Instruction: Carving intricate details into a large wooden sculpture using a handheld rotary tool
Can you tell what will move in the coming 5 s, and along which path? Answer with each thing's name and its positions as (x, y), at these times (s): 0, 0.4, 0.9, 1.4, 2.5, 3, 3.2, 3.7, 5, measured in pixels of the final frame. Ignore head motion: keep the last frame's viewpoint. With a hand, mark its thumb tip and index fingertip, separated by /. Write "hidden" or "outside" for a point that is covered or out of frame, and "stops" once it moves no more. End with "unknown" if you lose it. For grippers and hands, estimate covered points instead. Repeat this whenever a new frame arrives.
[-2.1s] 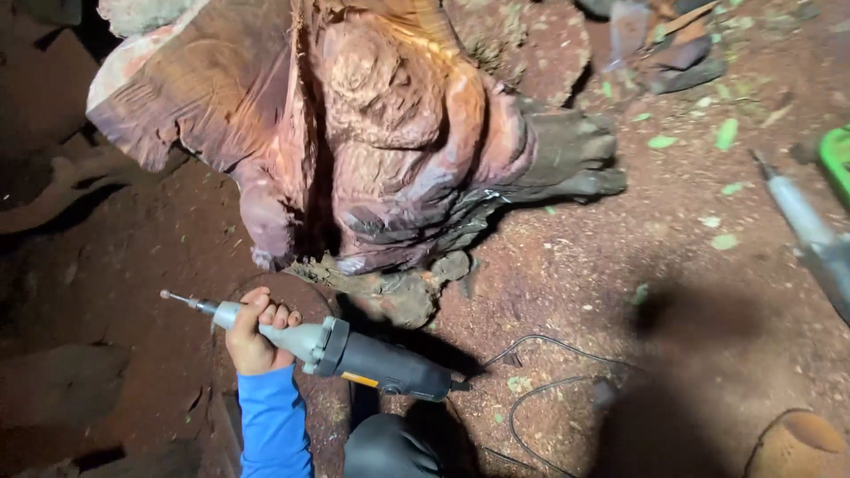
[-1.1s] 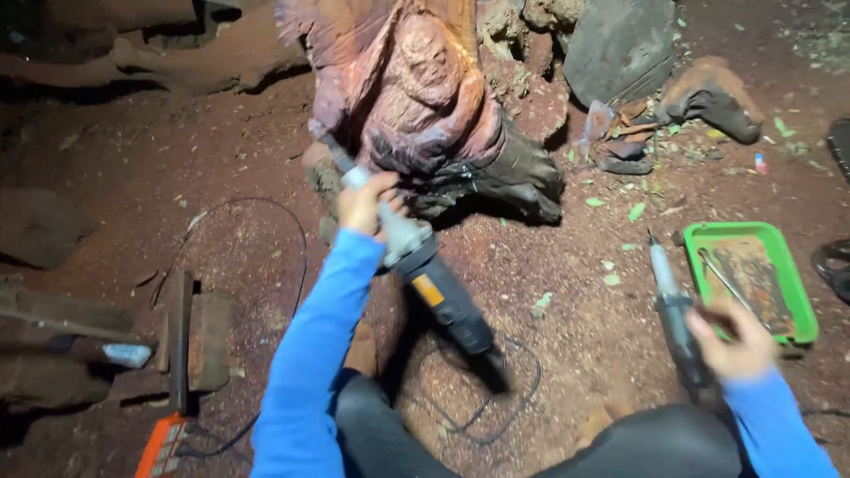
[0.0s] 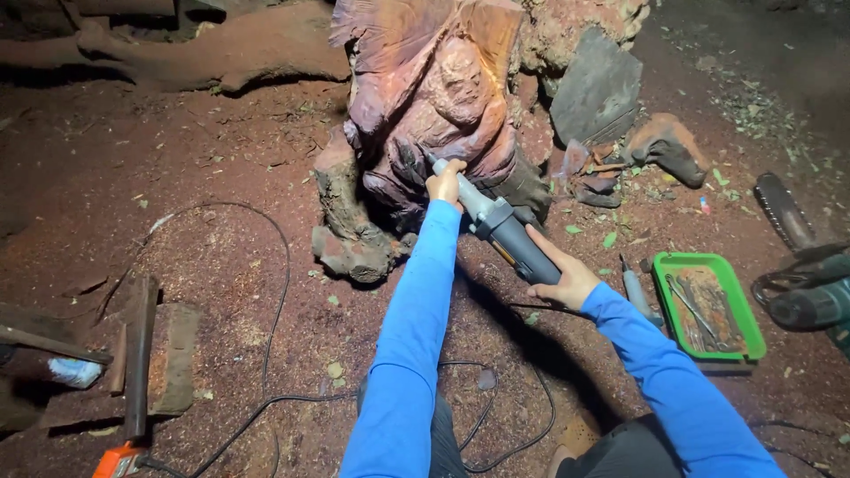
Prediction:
gray and black rotary grinder with orange label: (495, 219) (495, 218) (492, 218) (489, 224) (485, 226) (486, 220) (483, 220) (481, 221) (478, 205)
left hand: (467, 161)/(442, 176) (467, 163)/(441, 175) (464, 163)/(440, 173) (470, 163)/(443, 172) (463, 168)/(443, 174) (465, 164)/(448, 168) (462, 165)/(445, 170) (463, 164)/(446, 170) (461, 149)/(435, 157)
right hand: (524, 292)/(526, 227) (526, 290)/(524, 225) (524, 288)/(522, 223) (512, 294)/(517, 229) (505, 292)/(513, 227) (500, 288)/(510, 225) (500, 287)/(509, 224) (501, 287)/(510, 226) (499, 272)/(506, 211)

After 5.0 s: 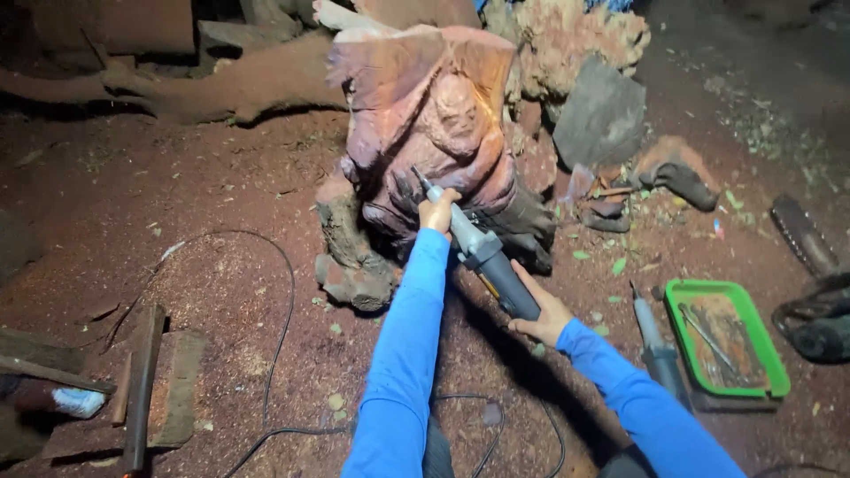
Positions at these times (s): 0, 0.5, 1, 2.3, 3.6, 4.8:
gray and black rotary grinder with orange label: (482, 251) (478, 251) (479, 253) (476, 246) (496, 249) (498, 261)
left hand: (464, 193)/(438, 199) (454, 193)/(445, 199) (458, 192)/(443, 198) (457, 184)/(439, 191) (490, 181)/(480, 184) (481, 198)/(454, 204)
right hand: (504, 323)/(511, 259) (499, 323)/(506, 259) (502, 326)/(510, 260) (499, 322)/(507, 253) (500, 322)/(520, 277) (514, 332)/(525, 287)

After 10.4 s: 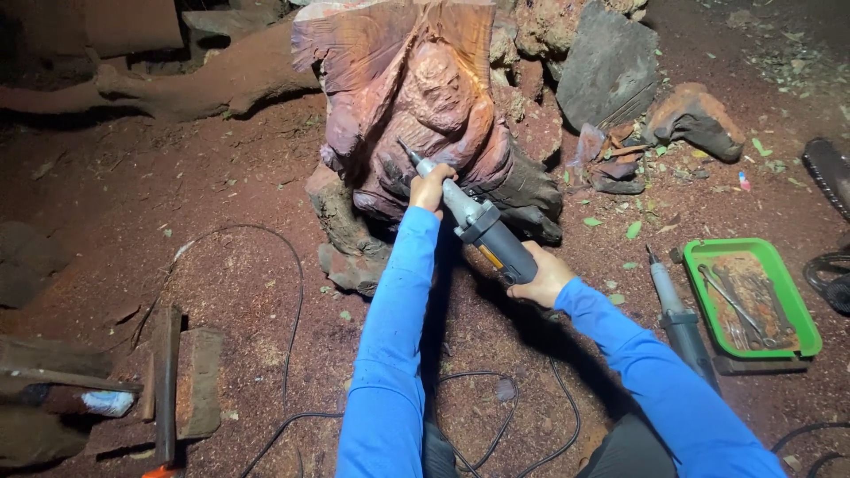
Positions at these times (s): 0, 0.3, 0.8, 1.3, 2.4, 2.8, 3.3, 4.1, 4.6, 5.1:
gray and black rotary grinder with orange label: (479, 223) (480, 219) (477, 220) (488, 232) (490, 236) stops
left hand: (457, 169)/(441, 174) (467, 161)/(445, 165) (469, 158)/(449, 162) (464, 173)/(443, 182) (466, 180)/(447, 187) (469, 183)/(453, 188) stops
right hand: (503, 293)/(511, 252) (495, 293)/(506, 253) (491, 294)/(503, 253) (507, 303)/(517, 260) (510, 305)/(518, 262) (508, 312)/(519, 272) stops

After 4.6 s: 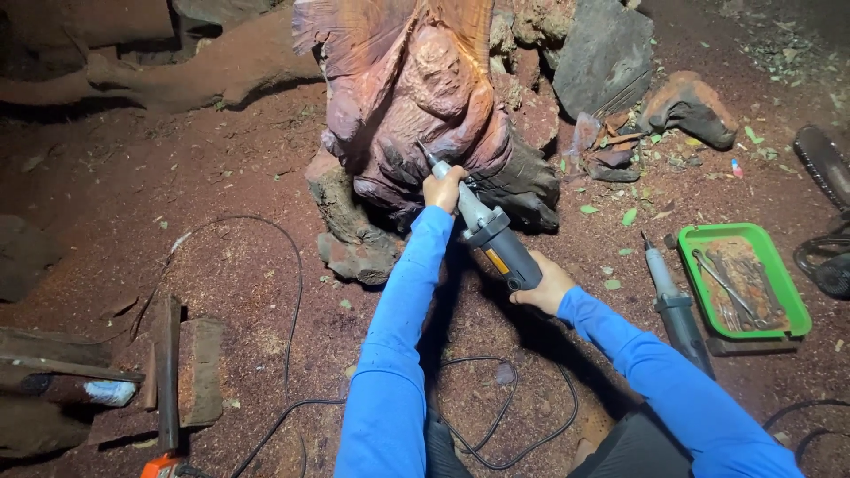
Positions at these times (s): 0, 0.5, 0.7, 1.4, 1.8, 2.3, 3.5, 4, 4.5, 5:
gray and black rotary grinder with orange label: (487, 228) (489, 227) (492, 228) (483, 228) (489, 226) (492, 223) (491, 217) (483, 215) (496, 212) (502, 216)
left hand: (468, 173)/(451, 175) (473, 171)/(454, 173) (477, 170)/(457, 171) (461, 172)/(447, 177) (471, 170)/(455, 174) (474, 166)/(455, 171) (474, 157)/(458, 163) (461, 159)/(435, 169) (475, 154)/(458, 160) (479, 156)/(459, 164)
right hand: (504, 298)/(514, 260) (503, 297)/(514, 261) (504, 298)/(515, 263) (502, 296)/(512, 257) (504, 294)/(514, 256) (507, 292)/(517, 256) (508, 286)/(518, 250) (505, 281)/(513, 242) (514, 281)/(522, 243) (521, 283)/(528, 246)

